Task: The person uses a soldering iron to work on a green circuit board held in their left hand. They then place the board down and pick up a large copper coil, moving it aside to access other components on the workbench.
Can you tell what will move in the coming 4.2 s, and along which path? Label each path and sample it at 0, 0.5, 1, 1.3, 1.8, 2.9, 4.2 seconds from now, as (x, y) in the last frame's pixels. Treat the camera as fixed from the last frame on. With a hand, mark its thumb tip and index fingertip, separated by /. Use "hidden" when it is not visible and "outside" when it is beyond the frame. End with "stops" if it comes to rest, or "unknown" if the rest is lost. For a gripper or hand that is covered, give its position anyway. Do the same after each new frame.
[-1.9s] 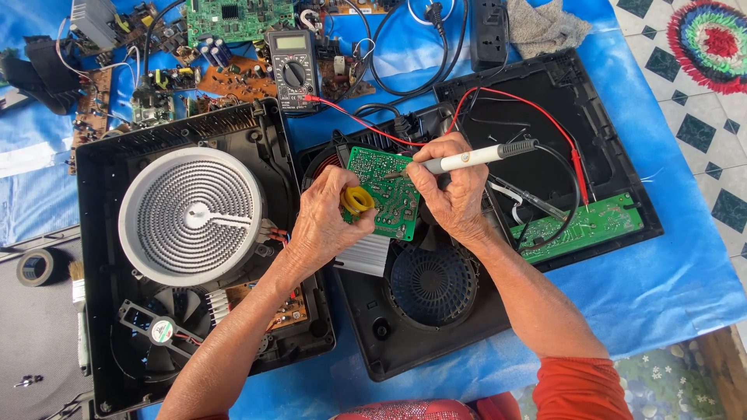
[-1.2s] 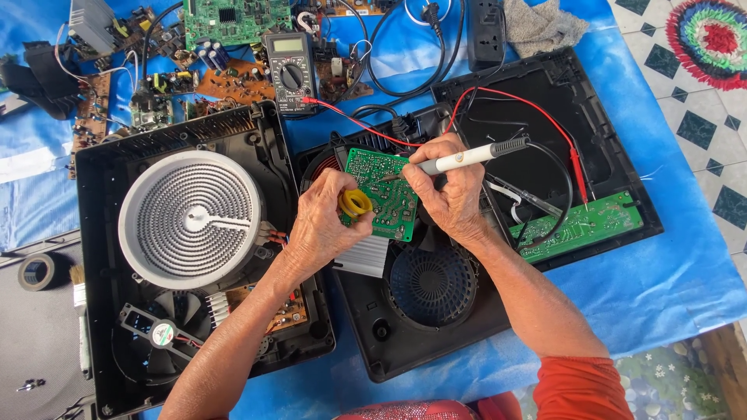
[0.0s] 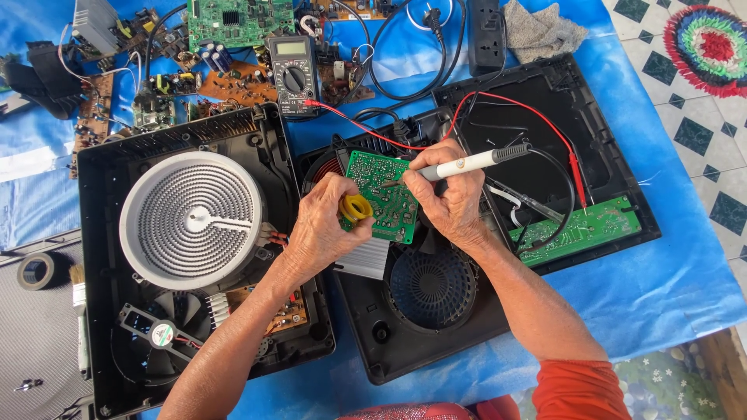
yellow solder spool: (356, 208) (356, 209) (355, 208) (354, 209) (354, 209) (347, 202) (343, 199)
left hand: (366, 217)/(355, 195) (364, 217)/(354, 196) (364, 217)/(355, 197) (364, 216)/(354, 197) (364, 218)/(355, 197) (359, 211)/(346, 190) (355, 209)/(340, 187)

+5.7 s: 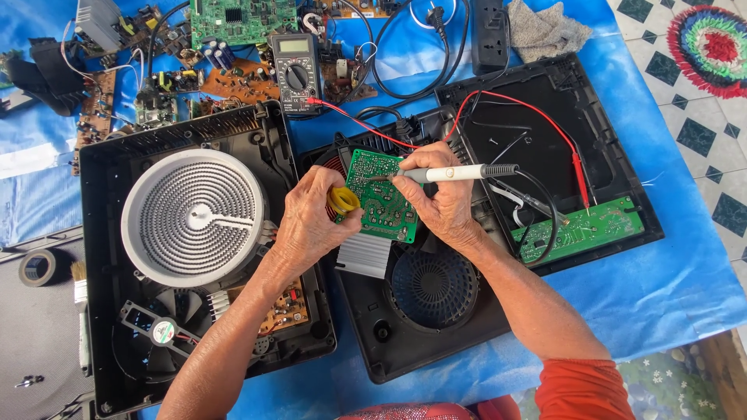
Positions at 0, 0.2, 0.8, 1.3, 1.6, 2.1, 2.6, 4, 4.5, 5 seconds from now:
white and grey soldering iron: (447, 174) (446, 175) (442, 177) (439, 180) (439, 181) (439, 182) (452, 175) (628, 172) (600, 167) (591, 171)
yellow solder spool: (343, 201) (343, 201) (341, 200) (338, 199) (338, 199) (338, 197) (336, 197) (406, 240) (371, 203) (344, 189)
left hand: (355, 212)/(341, 187) (355, 212)/(340, 187) (352, 212)/(338, 186) (350, 210)/(335, 184) (349, 210)/(334, 183) (348, 209)/(333, 183) (348, 209)/(333, 183) (416, 244)/(408, 232) (378, 209)/(372, 196) (358, 196)/(346, 183)
right hand: (396, 173)/(403, 166) (395, 172)/(402, 166) (392, 175)/(399, 166) (390, 178)/(396, 167) (388, 180)/(396, 167) (388, 180)/(395, 167) (398, 174)/(407, 161) (622, 168)/(616, 158) (606, 174)/(595, 171) (569, 173)/(572, 155)

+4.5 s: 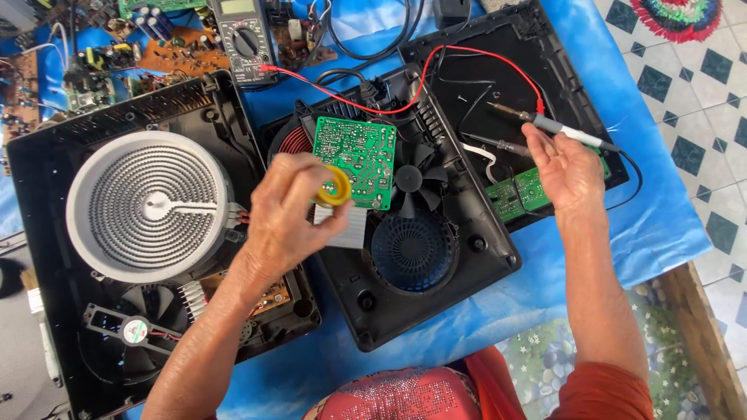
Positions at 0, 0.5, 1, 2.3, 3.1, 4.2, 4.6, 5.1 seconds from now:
white and grey soldering iron: (558, 128) (550, 133) (585, 100) (573, 123) (566, 119) (539, 133) (520, 143) (520, 143)
yellow solder spool: (333, 186) (301, 173) (299, 170) (289, 168) (291, 177) (330, 197) (331, 188) (317, 175)
clear tester screwdriver: (500, 145) (500, 145) (500, 145) (513, 136) (501, 152) stops
left hand: (341, 191)/(333, 178) (318, 178)/(303, 165) (315, 185)/(298, 167) (310, 182)/(290, 163) (313, 185)/(290, 169) (323, 225)/(311, 201) (314, 212)/(313, 202) (315, 182)/(308, 181)
right hand: (564, 135)/(554, 133) (530, 136)/(531, 118) (576, 106)/(583, 83) (521, 147)/(529, 145) (529, 114)/(542, 100) (356, 206)/(348, 183) (355, 197)/(353, 163) (338, 203)/(328, 151)

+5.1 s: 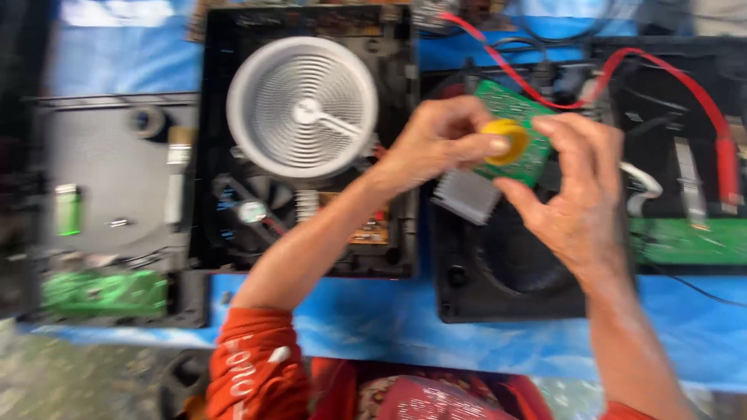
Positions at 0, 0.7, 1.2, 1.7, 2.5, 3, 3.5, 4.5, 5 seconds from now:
yellow solder spool: (503, 141) (503, 123) (504, 123) (481, 122) (481, 127) (477, 124) (486, 144) (489, 136) (490, 151)
left hand: (500, 147)/(487, 144) (491, 131)/(496, 115) (491, 129)/(497, 115) (476, 124)/(475, 106) (478, 128)/(475, 113) (478, 126)/(473, 111) (485, 144)/(479, 128) (483, 140)/(478, 121) (485, 153)/(486, 128)
right hand: (501, 178)/(535, 122) (519, 157)/(541, 129) (518, 154)/(526, 144) (514, 135)/(520, 128) (495, 152)/(502, 156) (499, 153)/(520, 135) (465, 169)/(494, 119) (494, 162)/(505, 147) (483, 165)/(506, 123)

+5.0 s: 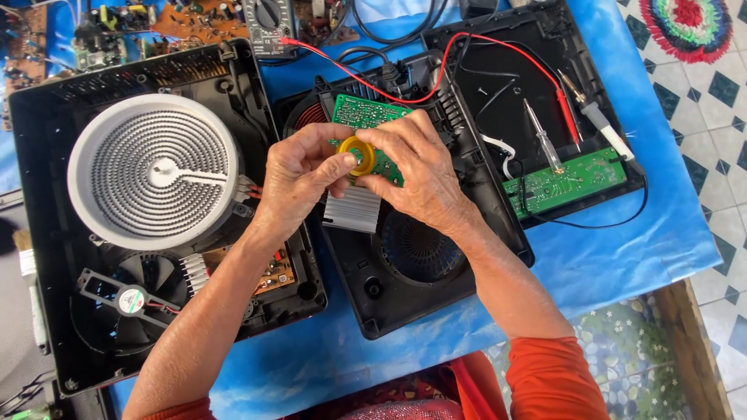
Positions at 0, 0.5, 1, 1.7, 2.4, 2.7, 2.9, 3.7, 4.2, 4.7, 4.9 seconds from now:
white and grey soldering iron: (598, 118) (598, 118) (598, 118) (598, 118) (598, 118) (603, 128) (595, 120) (566, 143) stops
yellow solder spool: (356, 156) (353, 154) (350, 150) (350, 132) (350, 145) (348, 153) (330, 150) (300, 155) (309, 163) (294, 156) (187, 169)
left hand: (353, 158)/(348, 134) (361, 174)/(351, 132) (362, 162)/(346, 117) (356, 154)/(345, 110) (346, 164)/(334, 126) (348, 176)/(333, 136) (332, 172)/(318, 134) (315, 171)/(293, 139) (320, 180)/(308, 146) (313, 170)/(287, 128) (212, 192)/(171, 145)
right hand: (352, 172)/(354, 128) (353, 178)/(360, 130) (368, 159)/(374, 147) (387, 146)/(399, 147) (616, 86)/(621, 76) (598, 131)/(606, 125) (597, 133)/(603, 117) (521, 138)/(532, 102) (382, 216)/(351, 113) (385, 206)/(362, 125) (398, 204)/(376, 126)

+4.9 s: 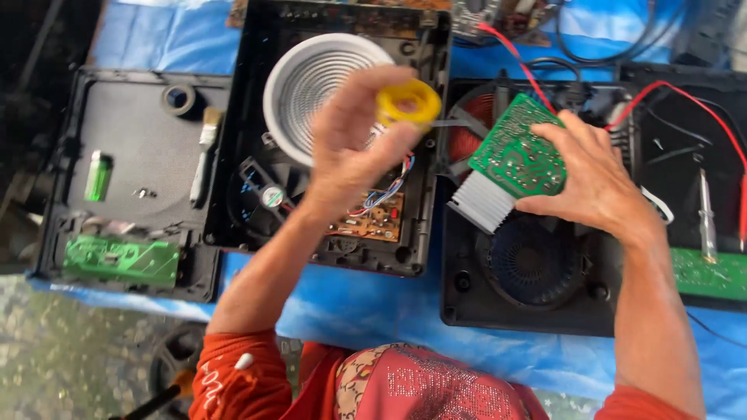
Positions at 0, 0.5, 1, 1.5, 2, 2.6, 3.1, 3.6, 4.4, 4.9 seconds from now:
yellow solder spool: (409, 104) (129, 156) (146, 163) (164, 164) stops
green circuit board with heatsink: (524, 149) (524, 149) (524, 149) (524, 149) (524, 149) (524, 149) (511, 142) (518, 144) (532, 152) (563, 162)
left hand: (404, 132)/(399, 79) (149, 155)/(116, 142) (164, 155)/(142, 154) (179, 158)/(147, 159) (177, 139)/(154, 123) (479, 204)/(491, 149) (480, 174)/(489, 137) (478, 159)/(503, 126) (521, 159)/(537, 136) (566, 196)/(574, 134)
right hand: (525, 213)/(537, 129) (559, 172)/(574, 120) (577, 160)/(582, 119) (569, 174)/(576, 140) (628, 151)/(628, 125) (578, 155)/(589, 127) (565, 143)/(572, 121) (592, 138)/(586, 119) (601, 156)/(606, 135) (606, 167)/(620, 126)

